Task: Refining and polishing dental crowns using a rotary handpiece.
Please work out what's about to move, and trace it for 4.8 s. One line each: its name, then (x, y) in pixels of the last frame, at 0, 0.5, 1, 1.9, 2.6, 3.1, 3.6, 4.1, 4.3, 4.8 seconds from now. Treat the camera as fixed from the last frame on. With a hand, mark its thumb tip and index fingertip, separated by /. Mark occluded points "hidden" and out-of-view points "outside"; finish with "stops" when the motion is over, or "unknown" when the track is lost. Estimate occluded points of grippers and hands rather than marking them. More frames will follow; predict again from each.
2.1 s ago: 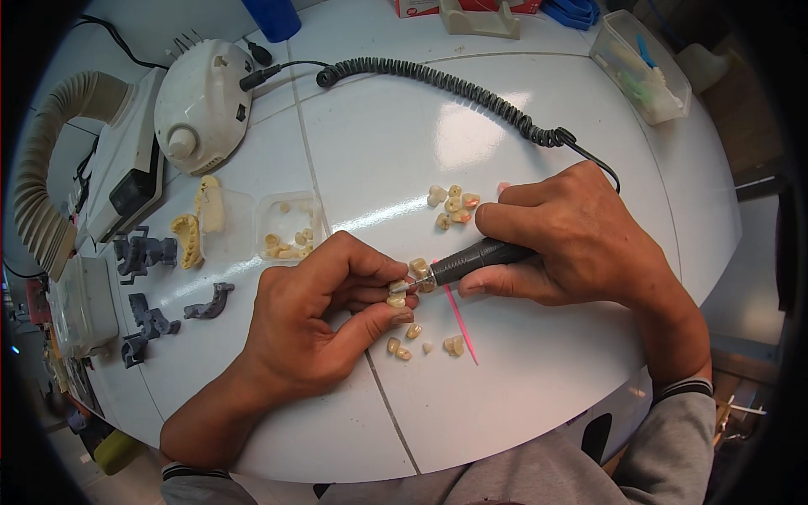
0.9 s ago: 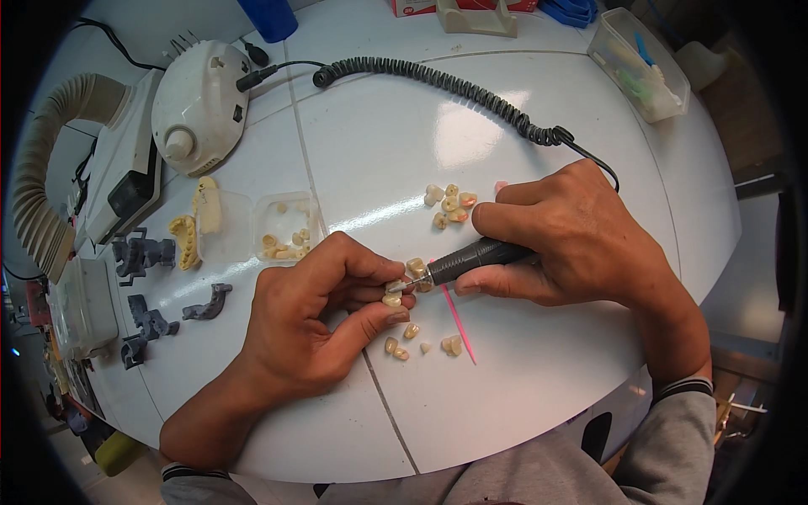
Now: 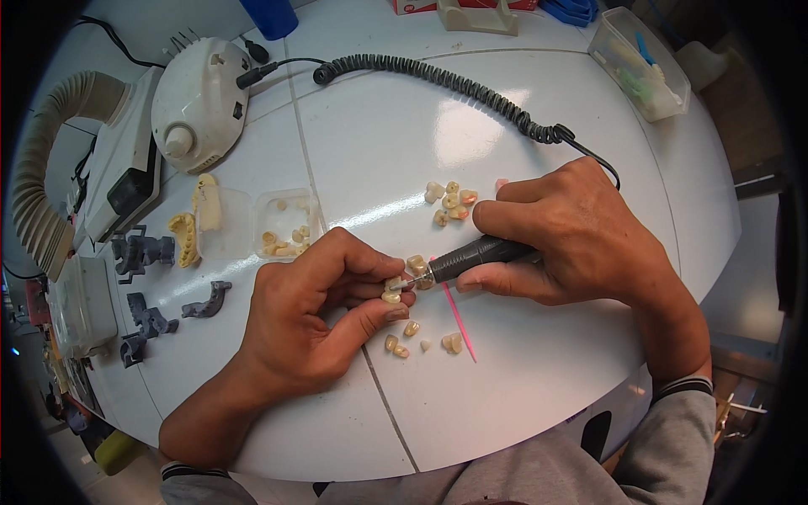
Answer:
black corded rotary handpiece: (476, 252) (477, 254) (477, 253) (484, 234) (491, 250) (492, 259) stops
ivory dental crown bridge: (391, 292) (392, 293) (392, 292) (381, 267) (401, 292) (403, 288) (402, 291) stops
left hand: (390, 303)/(385, 276) (388, 303)/(385, 277) (391, 303)/(385, 276) (377, 280)/(386, 249) (393, 310)/(395, 278) (399, 310)/(400, 272) (401, 312)/(396, 279) stops

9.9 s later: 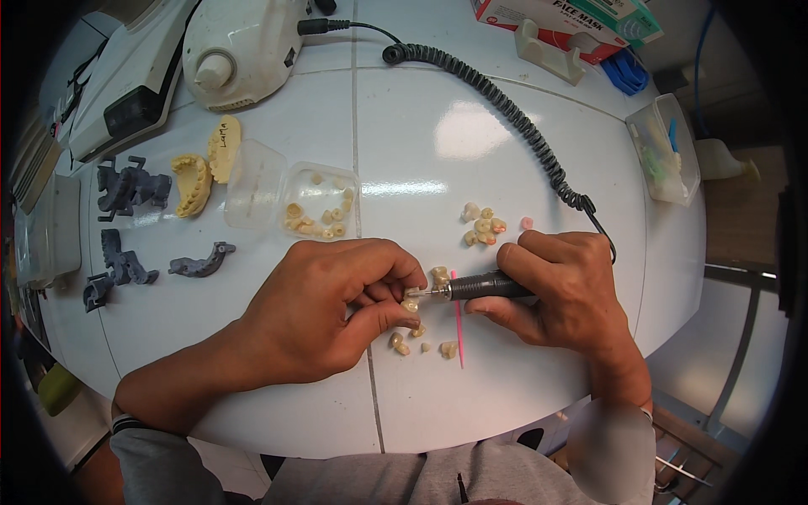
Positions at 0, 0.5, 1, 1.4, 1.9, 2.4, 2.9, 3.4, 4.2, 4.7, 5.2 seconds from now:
black corded rotary handpiece: (489, 285) (488, 285) (495, 282) (508, 268) (496, 282) (490, 283) (486, 282) (488, 281) (510, 216) (498, 262) (493, 268)
ivory dental crown bridge: (410, 303) (412, 302) (412, 296) (412, 292) (412, 293) (413, 297) (411, 295) (411, 296) (412, 264) (414, 277) (415, 283)
right hand: (465, 309)/(514, 275) (468, 310)/(510, 272) (468, 309)/(520, 274) (481, 298)/(523, 265) (471, 307)/(525, 275) (466, 309)/(519, 276) (468, 306)/(509, 268) (466, 307)/(509, 269) (492, 243)/(526, 247) (478, 282)/(517, 253) (473, 287)/(518, 264)

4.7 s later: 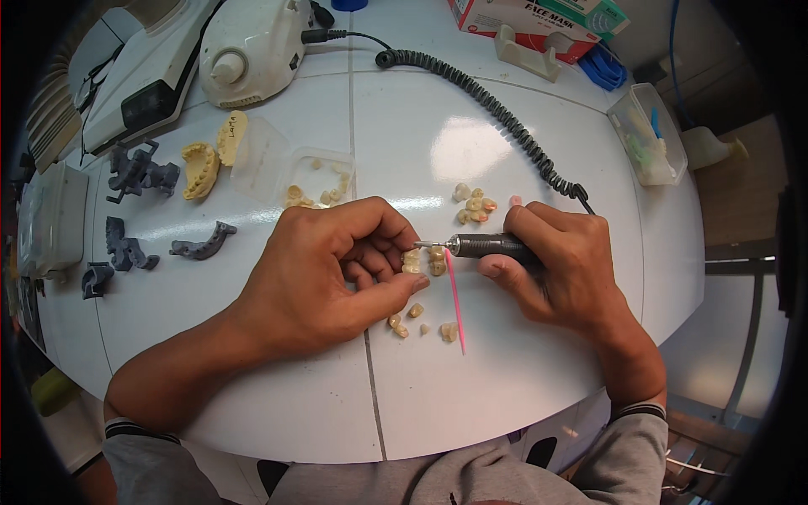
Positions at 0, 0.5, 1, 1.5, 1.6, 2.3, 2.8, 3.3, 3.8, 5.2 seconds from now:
left hand: (412, 287)/(401, 254) (414, 293)/(402, 261) (417, 292)/(409, 261) (418, 297)/(407, 265) (417, 298)/(407, 265) (417, 299)/(407, 267) (416, 300)/(407, 267) (415, 299)/(406, 269) (414, 301)/(407, 270) (413, 294)/(402, 261)
right hand: (475, 267)/(512, 238) (471, 273)/(513, 249) (473, 276)/(509, 244) (473, 278)/(513, 251) (473, 279)/(513, 252) (473, 280)/(513, 252) (472, 282)/(512, 253) (471, 283)/(515, 253) (472, 281)/(516, 251) (481, 277)/(521, 255)

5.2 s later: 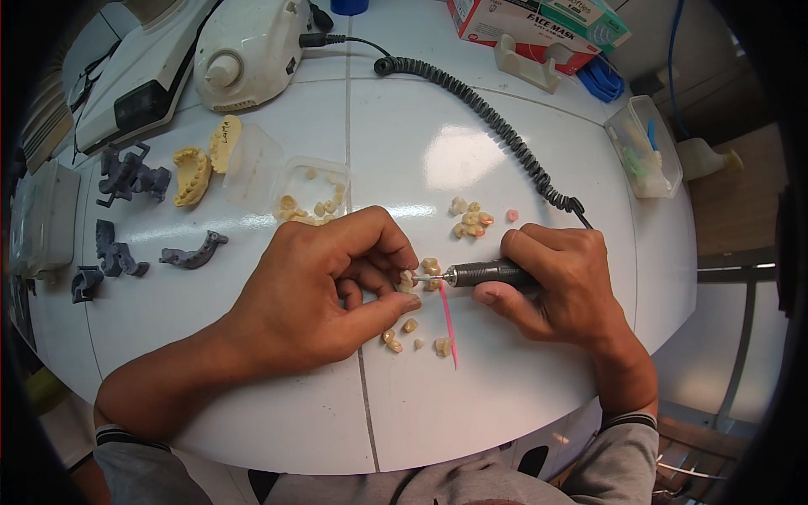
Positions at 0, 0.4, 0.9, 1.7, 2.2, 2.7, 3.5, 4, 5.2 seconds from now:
right hand: (475, 291)/(516, 269) (470, 296)/(512, 267) (466, 299)/(505, 264) (466, 298)/(504, 266) (463, 298)/(504, 269) (462, 300)/(506, 270) (462, 301)/(503, 267) (462, 302)/(502, 266) (470, 300)/(510, 270)

